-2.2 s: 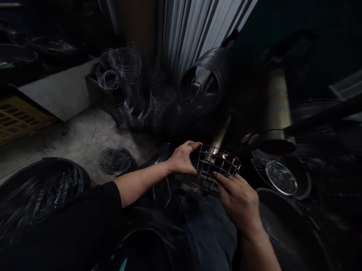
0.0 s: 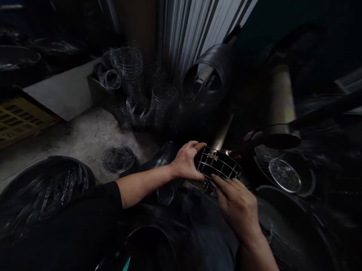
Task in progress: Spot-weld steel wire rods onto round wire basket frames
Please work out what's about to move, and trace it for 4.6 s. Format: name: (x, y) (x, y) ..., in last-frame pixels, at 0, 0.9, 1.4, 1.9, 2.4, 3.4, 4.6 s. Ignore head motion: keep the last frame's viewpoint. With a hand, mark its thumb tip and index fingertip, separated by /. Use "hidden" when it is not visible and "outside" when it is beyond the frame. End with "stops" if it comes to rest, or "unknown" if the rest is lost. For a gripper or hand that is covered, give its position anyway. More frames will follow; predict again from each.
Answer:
round wire basket with side rings: (217, 170) (221, 163) (221, 156) (218, 153) (201, 179) (221, 169) (218, 153)
left hand: (207, 178)/(207, 145) (211, 170)/(210, 139) (215, 160)/(211, 132) (204, 164)/(197, 135) (192, 191)/(197, 152) (213, 176)/(214, 144) (207, 161)/(205, 127)
right hand: (217, 183)/(211, 175) (222, 172)/(215, 167) (231, 164)/(230, 155) (212, 190)/(213, 175) (199, 201)/(193, 201) (222, 178)/(215, 172) (213, 190)/(216, 174)

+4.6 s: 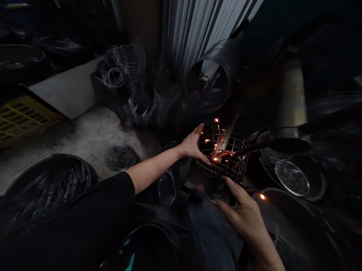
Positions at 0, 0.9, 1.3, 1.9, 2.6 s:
round wire basket with side rings: (222, 154) (213, 180) (217, 180) (223, 171) (228, 166)
left hand: (210, 162)/(209, 126) (209, 191)/(212, 155) (213, 192)/(217, 156) (216, 181)/(220, 148) (218, 171)/(223, 142)
right hand: (217, 192)/(220, 176) (214, 197)/(208, 185) (213, 196)/(209, 184) (221, 186)/(214, 178) (228, 173)/(221, 168)

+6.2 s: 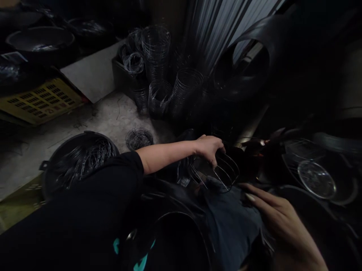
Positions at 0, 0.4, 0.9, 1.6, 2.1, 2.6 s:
round wire grid basket frame: (216, 169) (214, 175) (211, 173) (242, 161) (246, 153) (245, 150)
left hand: (214, 168)/(225, 154) (215, 178)/(225, 166) (211, 175)/(225, 159) (234, 167)/(244, 149) (244, 155)/(254, 140) (252, 148)/(254, 136)

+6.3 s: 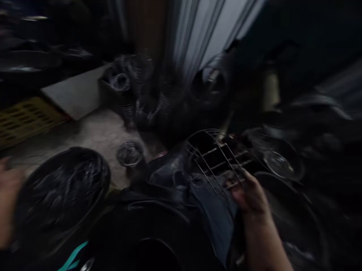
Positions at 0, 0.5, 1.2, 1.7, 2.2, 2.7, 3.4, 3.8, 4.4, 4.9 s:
round wire grid basket frame: (216, 162) (191, 185) (195, 187) (195, 188) (194, 173) (200, 186) (201, 188) stops
plain steel wire ring: hidden hidden hidden hidden (313, 121) (321, 194) (197, 202) (202, 192) stops
right hand: (238, 172)/(229, 170) (247, 185)/(245, 189) (316, 193)/(309, 193) (327, 104)/(325, 100) outside outside/(358, 209) (231, 174)/(225, 167) (228, 201)/(227, 194) (224, 207)/(222, 196) (219, 210)/(216, 197)

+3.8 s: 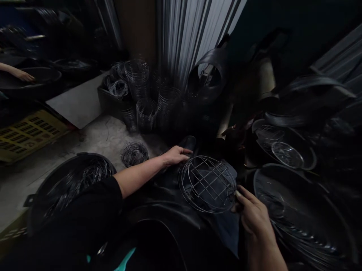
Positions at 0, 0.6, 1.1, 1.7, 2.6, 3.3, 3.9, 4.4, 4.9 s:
plain steel wire ring: (208, 184) (207, 184) (207, 185) (207, 185) (219, 178) (208, 182) stops
left hand: (190, 160)/(194, 153) (190, 164)/(199, 148) (180, 182)/(197, 153) (177, 186)/(196, 156) (201, 157)/(208, 145) (192, 161)/(202, 148) (184, 182)/(202, 153) (191, 176)/(199, 148) (191, 168)/(196, 160)
right hand: (234, 191)/(233, 185) (231, 198)/(228, 187) (226, 201)/(222, 190) (224, 202)/(224, 189) (242, 197)/(242, 190) (232, 195)/(235, 183) (223, 203)/(234, 189) (225, 196)/(232, 182) (231, 190)/(233, 182)

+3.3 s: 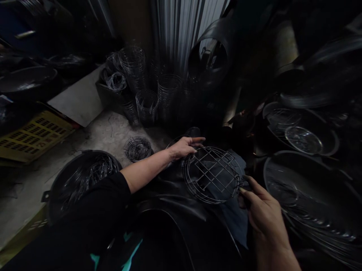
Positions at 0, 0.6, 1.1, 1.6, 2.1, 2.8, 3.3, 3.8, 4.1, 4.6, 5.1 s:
wire ring with two crossbars: hidden hidden hidden hidden (188, 138) (215, 131) (216, 157) (240, 169) (222, 169) (218, 170) (217, 172)
left hand: (196, 154)/(206, 139) (187, 176)/(206, 144) (194, 170)/(202, 139) (194, 161)/(200, 152) (196, 142)/(201, 120) (210, 143)/(228, 113) (195, 146)/(199, 130) (200, 169)/(210, 173) (189, 157)/(199, 140) (200, 150)/(206, 138) (199, 154)/(204, 141)
right hand: (240, 188)/(243, 175) (229, 196)/(241, 180) (232, 189)/(239, 173) (238, 182)/(241, 173) (219, 200)/(216, 193) (237, 138)/(234, 122) (237, 156)/(238, 152) unknown

